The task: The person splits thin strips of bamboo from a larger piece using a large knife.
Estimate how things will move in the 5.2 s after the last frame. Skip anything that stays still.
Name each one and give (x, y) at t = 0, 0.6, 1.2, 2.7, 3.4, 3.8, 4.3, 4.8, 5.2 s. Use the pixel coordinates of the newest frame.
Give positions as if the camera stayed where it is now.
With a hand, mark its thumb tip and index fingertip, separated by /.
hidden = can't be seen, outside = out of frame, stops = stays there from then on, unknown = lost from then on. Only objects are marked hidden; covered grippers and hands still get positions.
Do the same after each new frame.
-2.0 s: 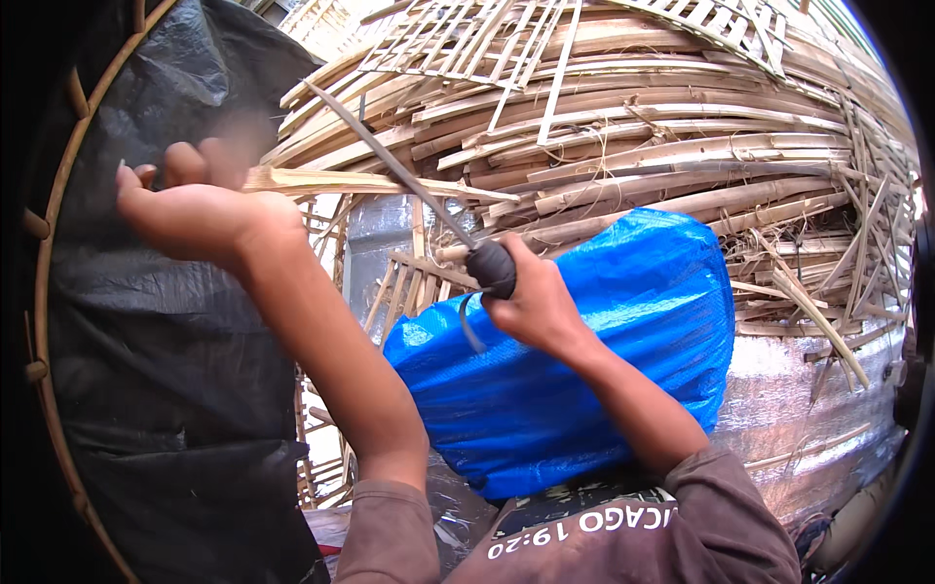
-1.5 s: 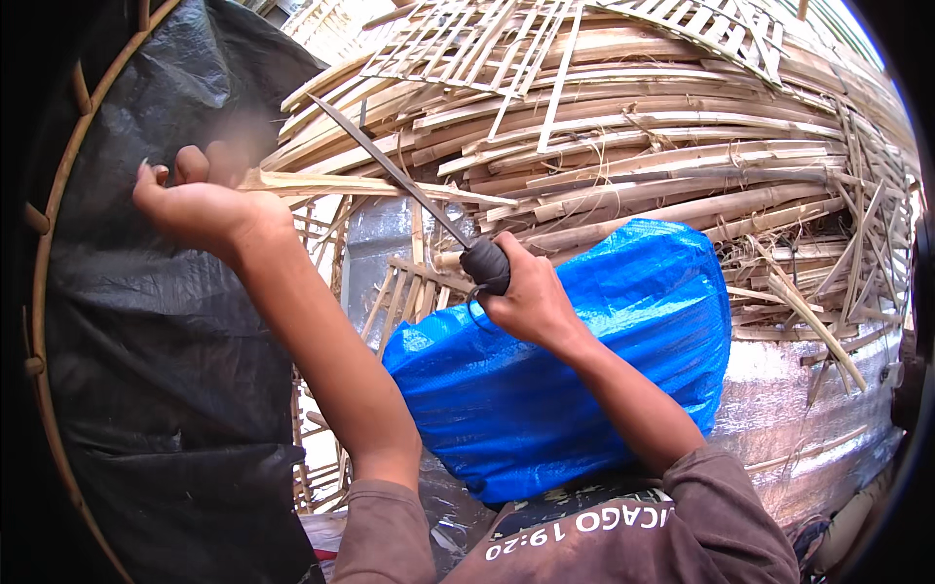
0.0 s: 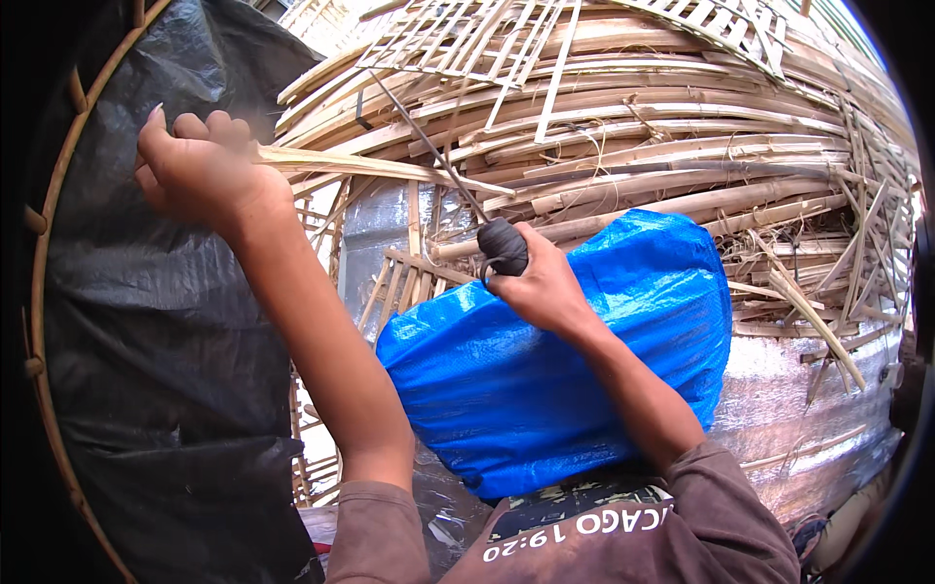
large knife with black wrapped handle: (450, 169) (432, 169) (464, 159) (458, 189) (458, 190) (378, 180) (381, 173) (459, 183) (503, 191)
flat bamboo strip: (358, 165) (357, 169) (384, 164) (360, 190) (358, 182) (346, 180) (353, 179) (359, 175) (357, 168)
left hand: (158, 112)/(168, 149) (156, 113)/(172, 170) (227, 82)/(229, 126) (191, 164)/(212, 206) (186, 149)/(207, 200) (184, 148)/(204, 192) (184, 155)/(207, 195) (187, 147)/(210, 179) (185, 136)/(203, 169)
right hand: (491, 279)/(502, 250) (485, 275)/(493, 241) (496, 270)/(508, 239) (503, 269)/(511, 247) (508, 271)/(516, 247) (485, 282)/(491, 247) (466, 282)/(474, 242) (484, 268)/(499, 247) (520, 259)/(531, 238)

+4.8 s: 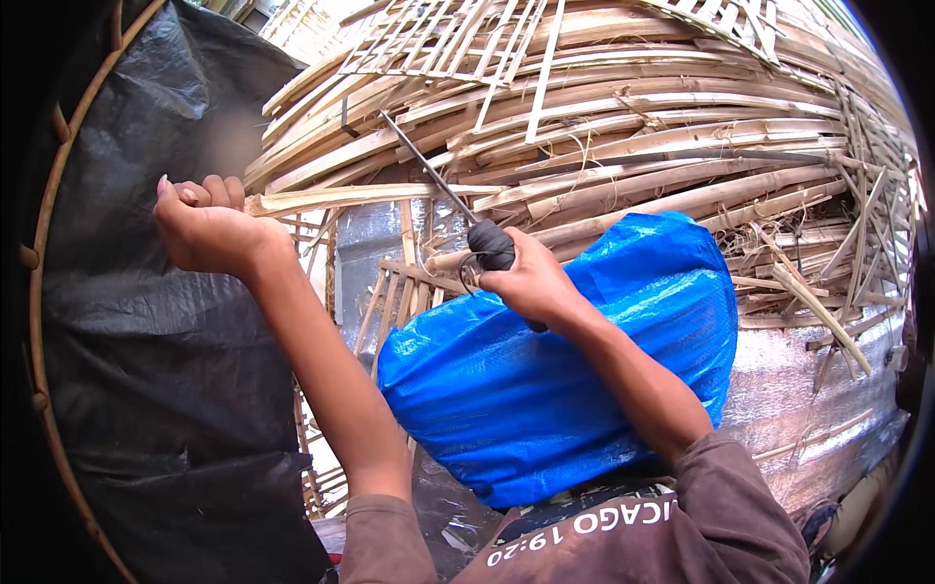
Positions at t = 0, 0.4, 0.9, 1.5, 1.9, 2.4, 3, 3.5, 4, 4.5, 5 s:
large knife with black wrapped handle: (450, 193) (497, 195) (421, 196) (451, 197) (338, 216) (332, 220) (358, 191) (459, 204) (455, 200) (445, 194) (334, 205)
flat bamboo strip: (343, 196) (341, 188) (346, 193) (349, 200) (360, 202) (360, 207) (340, 206) (344, 209) (348, 206) (351, 201) (361, 193)
left hand: (161, 182)/(187, 214) (158, 171)/(179, 205) (151, 175)/(180, 217) (151, 208)/(187, 245) (155, 210)/(191, 244) (157, 219)/(194, 255) (161, 200)/(192, 240) (164, 207)/(191, 247) (161, 204)/(190, 242) (157, 204)/(190, 241) (161, 189)/(189, 227)
right hand: (482, 281)/(496, 257) (518, 265)/(528, 242) (480, 283)/(487, 250) (491, 283)/(498, 253) (461, 296)/(462, 252) (462, 300)/(465, 256) (447, 303)/(452, 254) (503, 279)/(511, 257) (503, 273)/(507, 249) (497, 273)/(502, 243) (453, 289)/(449, 247)

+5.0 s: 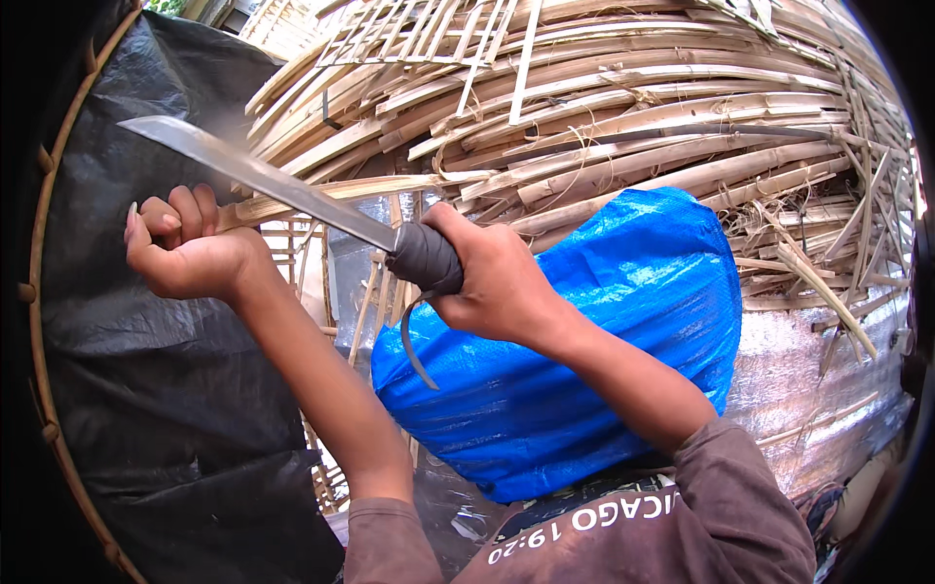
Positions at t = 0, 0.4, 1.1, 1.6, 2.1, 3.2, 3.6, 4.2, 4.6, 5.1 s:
large knife with black wrapped handle: (314, 203) (462, 174) (414, 180) (423, 172) (412, 175) (425, 174) (434, 170) (444, 170) (410, 156) (448, 177)
flat bamboo strip: (336, 190) (326, 181) (324, 185) (325, 186) (323, 192) (319, 198) (326, 187) (330, 183) (321, 193) (321, 200)
left hand: (132, 210)/(163, 244) (136, 181)/(163, 223) (138, 186)/(161, 222) (139, 187)/(164, 219) (137, 195)/(167, 223) (138, 203)/(171, 227) (135, 198)/(166, 223) (136, 186)/(169, 219) (140, 195)/(169, 225) (139, 208)/(171, 240)
right hand: (443, 282)/(437, 238) (501, 247)/(508, 226) (486, 264)/(489, 231) (479, 255)/(484, 228) (468, 262)/(475, 229) (482, 254)/(489, 223) (476, 257)/(483, 225) (488, 255)/(495, 226) (466, 253)/(471, 220) (494, 256)/(500, 225)

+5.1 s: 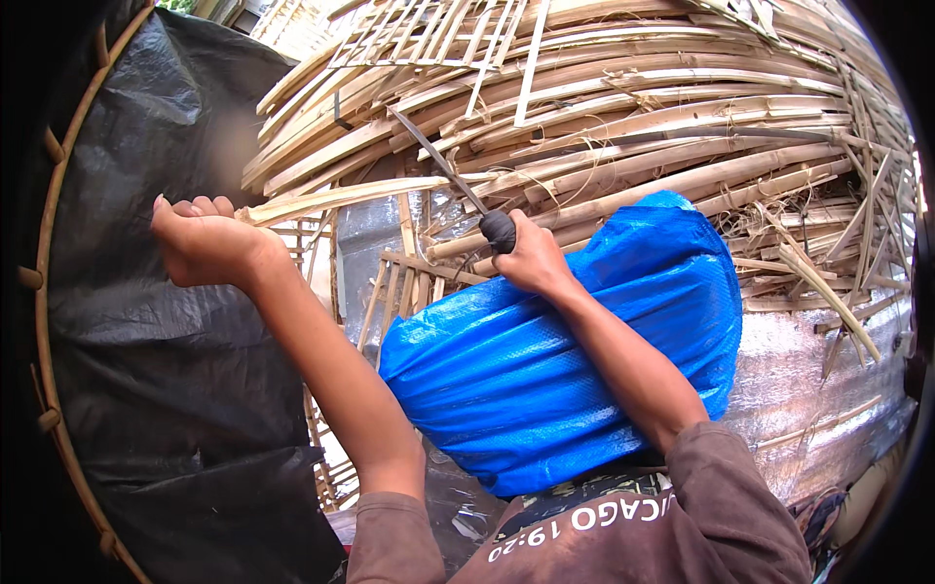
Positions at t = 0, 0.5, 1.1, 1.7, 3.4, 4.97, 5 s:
large knife with black wrapped handle: (456, 180) (467, 177) (468, 175) (476, 175) (434, 234) (457, 250) (453, 285)
flat bamboo strip: (336, 197) (340, 190) (341, 191) (340, 187) (476, 321) (462, 303) (464, 310)
left hand: (159, 199)/(190, 230) (158, 186)/(187, 219) (161, 183)/(187, 218) (160, 183)/(184, 204) (508, 395)/(516, 369) (458, 337)/(480, 369) (458, 339)/(480, 371)
right hand: (500, 256)/(506, 227) (512, 249)/(520, 228) (513, 249)/(521, 225) (520, 248)/(527, 226) (569, 240)/(548, 207) (574, 260)/(567, 237) (573, 276)/(562, 256)

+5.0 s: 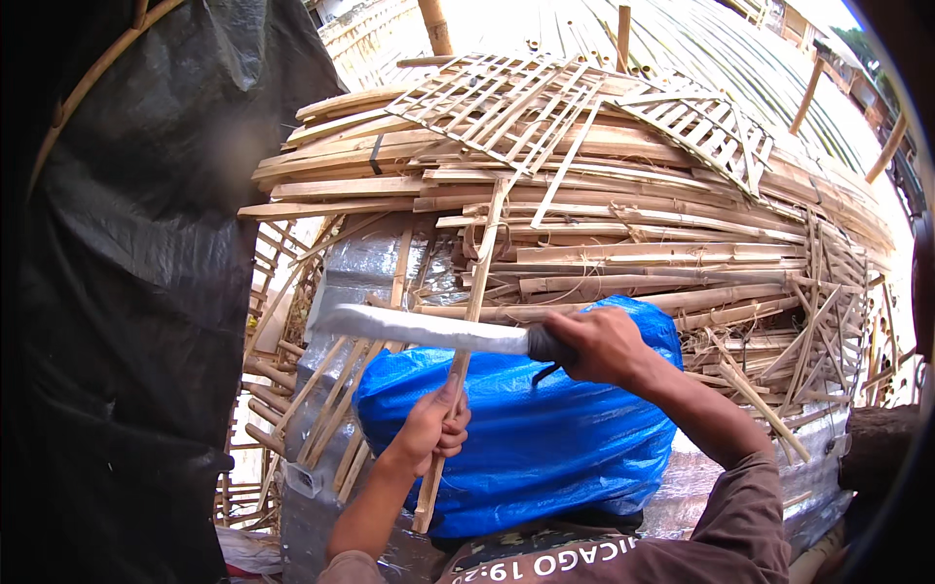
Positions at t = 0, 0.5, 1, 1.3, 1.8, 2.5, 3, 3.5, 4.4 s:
large knife with black wrapped handle: (456, 334) (584, 206) (500, 297) (538, 216) (451, 367) (546, 268) (659, 165) (483, 334) (680, 171)
flat bamboo strip: (462, 356) (469, 369) (472, 377) (463, 378) (465, 381) (468, 403) (437, 400) (464, 385) (404, 437)
left hand: (450, 379)/(459, 412) (451, 402)/(457, 432) (452, 416)/(458, 447) (451, 414)/(460, 443) (449, 411)/(461, 444) (441, 440)/(448, 472) (417, 452)/(430, 480) (453, 430)/(461, 454) (402, 492)/(414, 514)
right hand: (556, 352)/(553, 333) (640, 280)/(645, 256) (589, 313)/(592, 298) (612, 283)/(617, 259) (562, 378)/(552, 354) (634, 288)/(639, 276) (672, 231)/(678, 217) (580, 357)/(577, 333) (696, 235)/(700, 219)

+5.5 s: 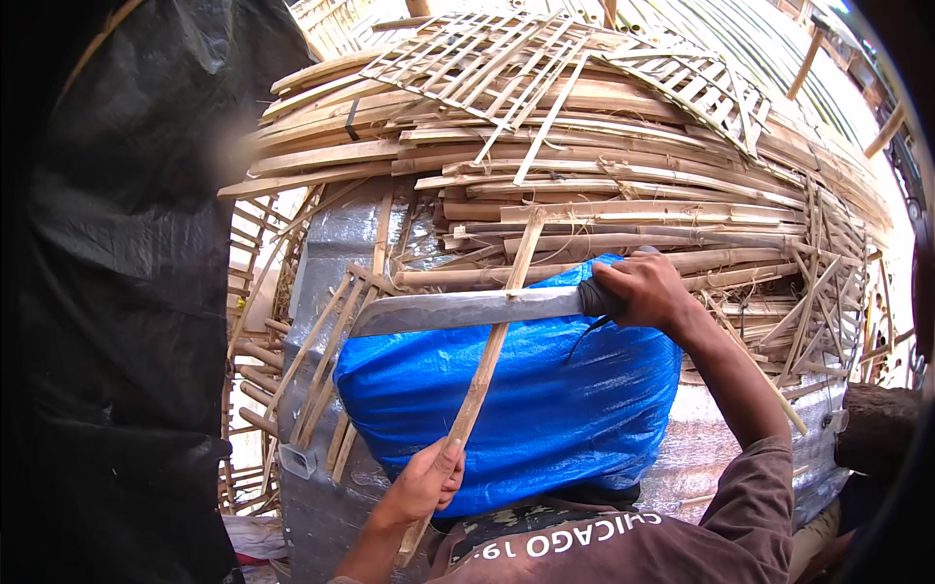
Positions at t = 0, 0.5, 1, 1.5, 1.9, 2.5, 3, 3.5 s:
large knife with black wrapped handle: (494, 307) (447, 377) (440, 386) (475, 327) (479, 304) (655, 123) (451, 353) (473, 303)
flat bamboo strip: (479, 385) (472, 392) (477, 403) (465, 405) (466, 398) (431, 400) (461, 386) (463, 394)
left hand: (453, 441)/(459, 468) (442, 447)/(450, 474) (457, 439)/(464, 466) (439, 465)/(447, 491) (443, 454)/(452, 482) (419, 464)/(430, 487) (441, 443)/(449, 467) (439, 454)/(446, 477)
right hand: (607, 300)/(599, 275) (564, 360)/(557, 335) (553, 374)/(536, 348) (592, 311)/(586, 290) (589, 338)/(587, 313) (684, 210)/(690, 191) (555, 376)/(555, 335) (582, 313)/(577, 289)

